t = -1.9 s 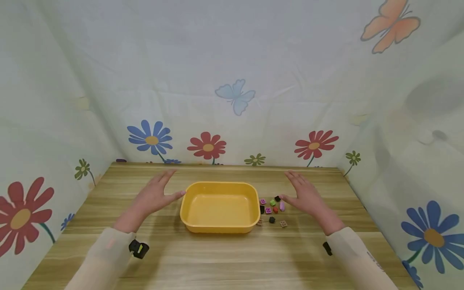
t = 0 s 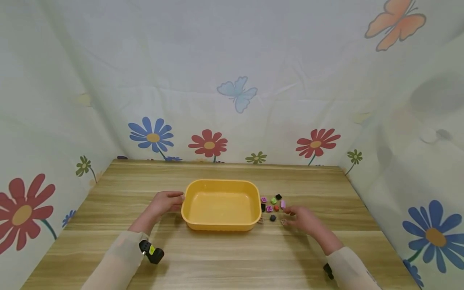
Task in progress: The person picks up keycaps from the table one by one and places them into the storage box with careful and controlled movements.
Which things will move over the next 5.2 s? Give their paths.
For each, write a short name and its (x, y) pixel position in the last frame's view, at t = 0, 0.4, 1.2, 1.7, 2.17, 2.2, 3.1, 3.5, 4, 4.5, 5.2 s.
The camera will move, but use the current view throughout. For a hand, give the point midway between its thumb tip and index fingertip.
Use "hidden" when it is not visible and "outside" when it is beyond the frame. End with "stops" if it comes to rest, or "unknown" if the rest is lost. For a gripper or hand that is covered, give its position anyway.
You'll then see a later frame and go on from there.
tan keycap: (284, 222) (284, 222) (285, 223) (284, 222) (284, 212) (284, 211) (277, 197) (270, 192) (261, 188) (252, 187) (239, 186)
right hand: (278, 216) (277, 218) (277, 221) (277, 220) (278, 212) (278, 211) (271, 196) (262, 191) (255, 187) (246, 186) (234, 185)

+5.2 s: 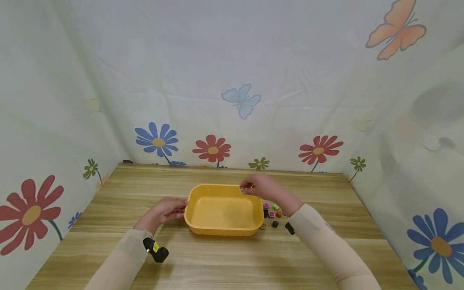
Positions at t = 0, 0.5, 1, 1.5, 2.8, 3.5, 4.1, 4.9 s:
tan keycap: (242, 190) (232, 192) (223, 194) (216, 198) (207, 207) (206, 211) (204, 215) (204, 217)
right hand: (237, 190) (226, 191) (218, 194) (211, 197) (202, 205) (201, 208) (199, 212) (199, 214)

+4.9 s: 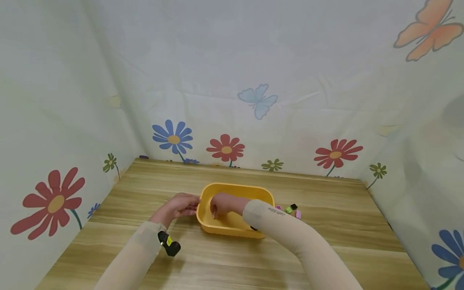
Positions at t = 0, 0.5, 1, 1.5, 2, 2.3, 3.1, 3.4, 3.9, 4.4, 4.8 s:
right hand: (211, 213) (215, 201) (226, 190) (250, 191) (270, 199) (277, 207) (282, 224) stops

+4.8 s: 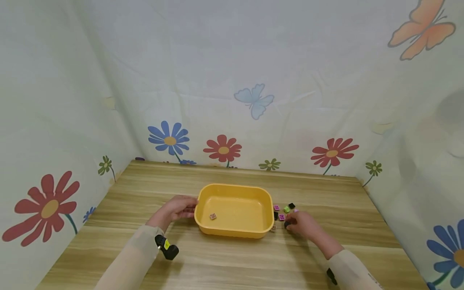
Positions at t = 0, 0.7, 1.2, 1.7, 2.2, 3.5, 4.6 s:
black keycap: (287, 224) (290, 209) (294, 196) (293, 187) (289, 178) (265, 165) (244, 169)
right hand: (280, 223) (283, 209) (288, 197) (287, 188) (282, 178) (259, 166) (239, 169)

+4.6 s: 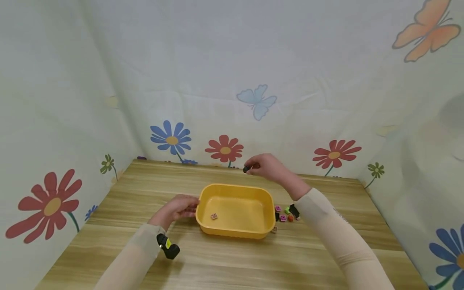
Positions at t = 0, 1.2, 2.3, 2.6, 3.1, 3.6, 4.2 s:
black keycap: (246, 169) (229, 182) (220, 195) (219, 196) (217, 200) (217, 205) (217, 208)
right hand: (241, 170) (224, 183) (215, 195) (214, 196) (214, 200) (214, 202) (215, 206)

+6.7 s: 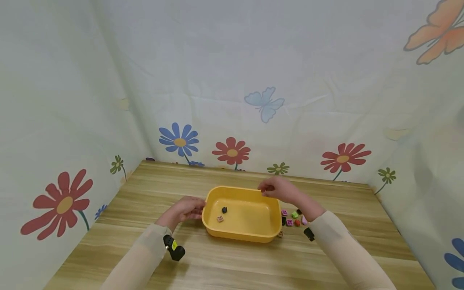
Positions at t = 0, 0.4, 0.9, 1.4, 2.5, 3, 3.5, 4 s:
right hand: (255, 190) (265, 194) (280, 202) (296, 209) (300, 216) (299, 218) unknown

